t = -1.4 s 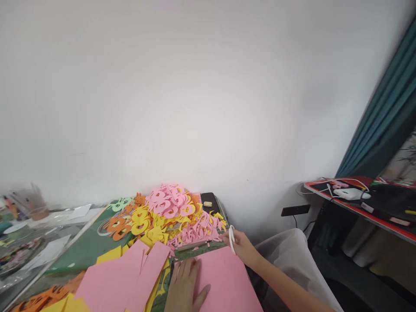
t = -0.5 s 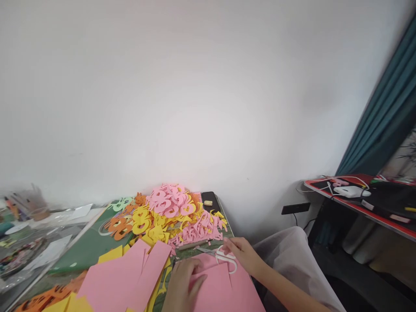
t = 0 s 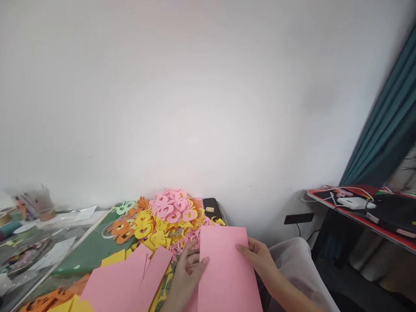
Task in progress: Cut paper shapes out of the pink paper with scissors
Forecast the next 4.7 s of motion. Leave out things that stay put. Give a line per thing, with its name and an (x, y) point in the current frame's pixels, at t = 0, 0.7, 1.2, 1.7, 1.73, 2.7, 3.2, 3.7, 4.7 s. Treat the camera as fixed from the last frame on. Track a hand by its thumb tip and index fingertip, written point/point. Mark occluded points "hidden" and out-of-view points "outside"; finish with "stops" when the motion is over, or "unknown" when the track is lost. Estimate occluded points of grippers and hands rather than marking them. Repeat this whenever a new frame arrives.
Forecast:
pink paper sheet: (226, 269) (214, 258) (218, 269) (223, 279) (223, 279) (222, 283) stops
left hand: (204, 257)/(198, 242) (214, 234)/(212, 239) (221, 247)/(207, 256) (227, 255)/(209, 262) (227, 256)/(209, 262) (227, 263)/(210, 270) (229, 263)/(209, 271) (229, 267)/(208, 271) (226, 259)/(208, 267)
right hand: (238, 245)/(231, 240) (232, 271)/(215, 251) (227, 242)/(221, 236) (229, 249)/(226, 247) (229, 249)/(226, 248) (232, 246)/(229, 254) (234, 242)/(231, 252) (236, 239)/(229, 241) (232, 247)/(231, 255)

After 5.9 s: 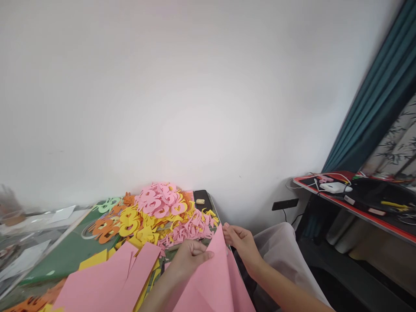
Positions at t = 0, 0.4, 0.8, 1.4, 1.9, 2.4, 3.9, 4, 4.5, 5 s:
pink paper sheet: (212, 276) (210, 272) (215, 263) (210, 262) (210, 261) (210, 260) (209, 263) (209, 264) (207, 261) (209, 255)
left hand: (216, 253)/(198, 261) (213, 246)/(197, 257) (213, 247)/(194, 255) (207, 244)/(190, 252) (206, 250)/(187, 253) (203, 247)/(185, 253) (203, 244)/(200, 257) (203, 244)/(201, 257) (202, 240)/(200, 249) (203, 250)/(183, 253)
right hand: (225, 228)/(219, 233) (217, 241)/(215, 249) (225, 231)/(219, 236) (223, 234)/(216, 239) (224, 233)/(219, 239) (225, 231)/(219, 237) (217, 244)/(218, 255) (217, 244)/(219, 256) (218, 242)/(221, 257) (222, 233)/(220, 247)

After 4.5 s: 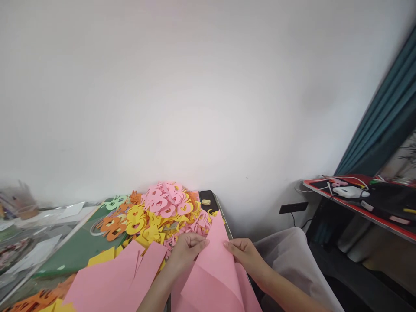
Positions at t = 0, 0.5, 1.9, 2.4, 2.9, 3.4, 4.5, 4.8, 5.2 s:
pink paper sheet: (215, 264) (217, 258) (212, 254) (214, 249) (213, 245) (208, 238) (207, 233) (211, 238) (212, 238)
left hand: (210, 243)/(207, 251) (211, 252)/(190, 254) (205, 240)/(188, 248) (205, 239)/(198, 248) (201, 233)/(198, 241) (198, 227)/(197, 235) (195, 226)/(192, 236) (202, 242)/(194, 225) (204, 247)/(202, 229)
right hand: (226, 244)/(229, 261) (231, 236)/(228, 250) (228, 241)/(229, 256) (229, 241)/(228, 253) (229, 238)/(232, 254) (228, 239)/(228, 254) (232, 234)/(225, 237) (236, 231)/(229, 225) (234, 232)/(228, 231)

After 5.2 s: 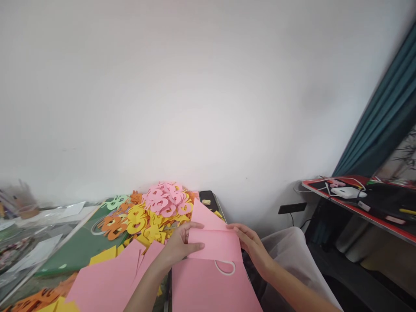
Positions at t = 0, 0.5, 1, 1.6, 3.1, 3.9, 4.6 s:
pink paper sheet: (213, 237) (214, 236) (212, 244) (216, 271) (224, 277) (227, 281) (227, 281)
left hand: (205, 246)/(203, 229) (204, 245)/(204, 224) (207, 236)/(203, 231) (218, 255)/(219, 258) (227, 254)/(211, 266) (228, 254)/(212, 267) (227, 252)/(224, 265)
right hand: (235, 232)/(228, 230) (229, 241)/(227, 228) (237, 227)/(230, 225) (228, 246)/(227, 245) (229, 245)/(226, 248) (227, 254)/(225, 250) (227, 244)/(221, 248)

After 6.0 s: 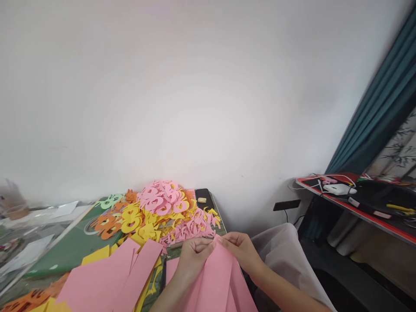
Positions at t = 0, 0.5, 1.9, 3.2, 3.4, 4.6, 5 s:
pink paper sheet: (215, 276) (213, 275) (217, 261) (226, 252) (227, 251) (222, 251) (220, 251)
left hand: (219, 246)/(220, 248) (218, 245)/(219, 246) (215, 242)/(218, 251) (219, 247)/(216, 260) (216, 244)/(214, 260) (212, 238)/(213, 248) (208, 236)/(203, 250)
right hand: (220, 242)/(215, 244) (218, 244)/(215, 243) (222, 247)/(214, 235) (227, 232)/(228, 239) (228, 232)/(227, 237) (226, 235)/(225, 240) (223, 239)/(224, 248)

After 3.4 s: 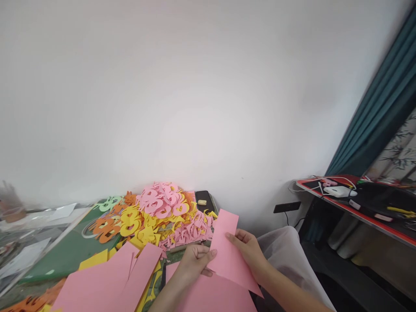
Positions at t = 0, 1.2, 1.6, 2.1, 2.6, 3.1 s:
pink paper sheet: (228, 255) (224, 255) (222, 255) (218, 258) (217, 267) (214, 271)
left hand: (218, 248)/(216, 264) (213, 242)/(214, 252) (209, 239)/(204, 254) (202, 237)/(204, 251) (203, 242)/(206, 257) (204, 239)/(202, 255)
right hand: (230, 235)/(229, 240) (227, 239)/(226, 243) (224, 243)/(225, 252) (222, 245)/(223, 255) (219, 251)/(222, 265) (217, 259)/(219, 272)

